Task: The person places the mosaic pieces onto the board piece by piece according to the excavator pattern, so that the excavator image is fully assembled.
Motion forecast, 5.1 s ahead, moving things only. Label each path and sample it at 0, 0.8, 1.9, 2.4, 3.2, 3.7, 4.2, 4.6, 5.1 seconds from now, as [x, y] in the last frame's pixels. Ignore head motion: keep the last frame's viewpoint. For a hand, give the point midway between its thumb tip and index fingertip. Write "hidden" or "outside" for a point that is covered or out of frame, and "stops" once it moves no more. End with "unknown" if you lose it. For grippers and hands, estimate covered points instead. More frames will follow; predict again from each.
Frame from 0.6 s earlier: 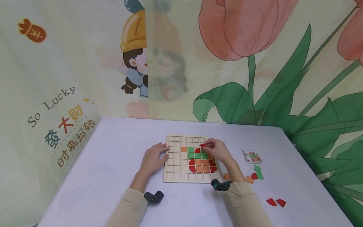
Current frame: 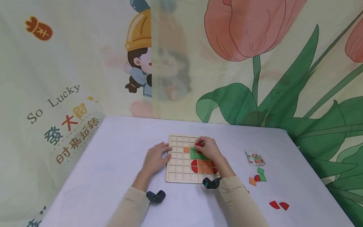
orange square tile: [230, 178] [230, 178] [230, 178] [230, 178] [230, 178] [230, 176] [226, 166] [203, 141] [199, 144]
right hand: [194, 146] [191, 141] [193, 143] [192, 143] [207, 153] [228, 177] [224, 165] [202, 140] [199, 143]

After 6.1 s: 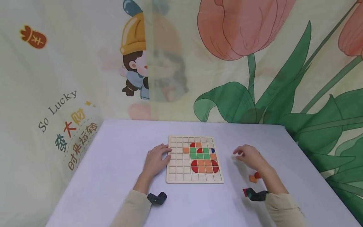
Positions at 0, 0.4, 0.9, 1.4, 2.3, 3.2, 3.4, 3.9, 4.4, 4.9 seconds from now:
red quarter-circle tile: [257, 175] [257, 175] [253, 171] [227, 154] [204, 144] stops
green square tile: [263, 177] [263, 177] [263, 177] [263, 177] [263, 177] [263, 177] [262, 176] [262, 173] [264, 175] [198, 149]
right hand: [233, 158] [255, 177] [251, 174] [228, 154] [204, 144] [208, 145] [225, 151] [260, 175] [261, 176] [199, 149]

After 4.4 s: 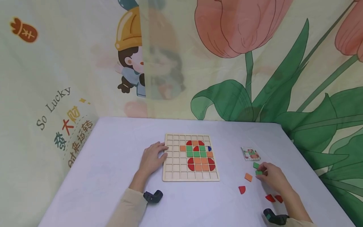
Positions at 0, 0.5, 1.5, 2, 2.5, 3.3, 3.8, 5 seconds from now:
green square tile: [259, 173] [195, 147] [176, 149] stops
red quarter-circle tile: [242, 190] [242, 190] [242, 190] [242, 190] [242, 190] [235, 181] [202, 145] [170, 148]
right hand: [256, 174] [196, 148] [174, 148] [181, 151] [240, 169] [232, 181] [199, 147] [169, 147]

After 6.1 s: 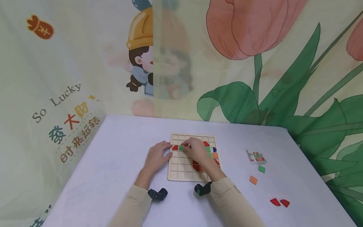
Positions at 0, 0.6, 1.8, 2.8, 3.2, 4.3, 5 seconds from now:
green square tile: [261, 169] hidden [248, 161] [175, 152] stops
right hand: [182, 148] [244, 176] [247, 163] [175, 152] [175, 153] [249, 180] [250, 179]

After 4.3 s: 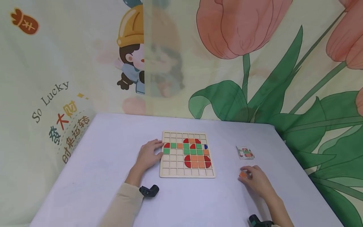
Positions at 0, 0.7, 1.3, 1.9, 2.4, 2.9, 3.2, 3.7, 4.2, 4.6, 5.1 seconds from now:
orange square tile: [242, 175] [238, 172] [182, 156] [166, 157] stops
red quarter-circle tile: [263, 195] [263, 195] [263, 195] [263, 195] [263, 195] [263, 195] [263, 194] [262, 193] [240, 183] [222, 171] [181, 163]
right hand: [238, 175] [239, 174] [183, 155] [166, 155] [166, 157] [177, 162] [231, 175] [261, 194] [238, 185] [218, 173] [179, 163]

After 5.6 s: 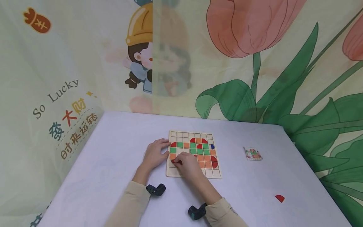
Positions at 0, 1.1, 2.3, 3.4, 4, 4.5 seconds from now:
red quarter-circle tile: [280, 198] [280, 198] [280, 198] [255, 177] [181, 162] [180, 162]
right hand: [172, 164] [170, 166] [182, 169] [251, 177] [179, 161] [178, 163]

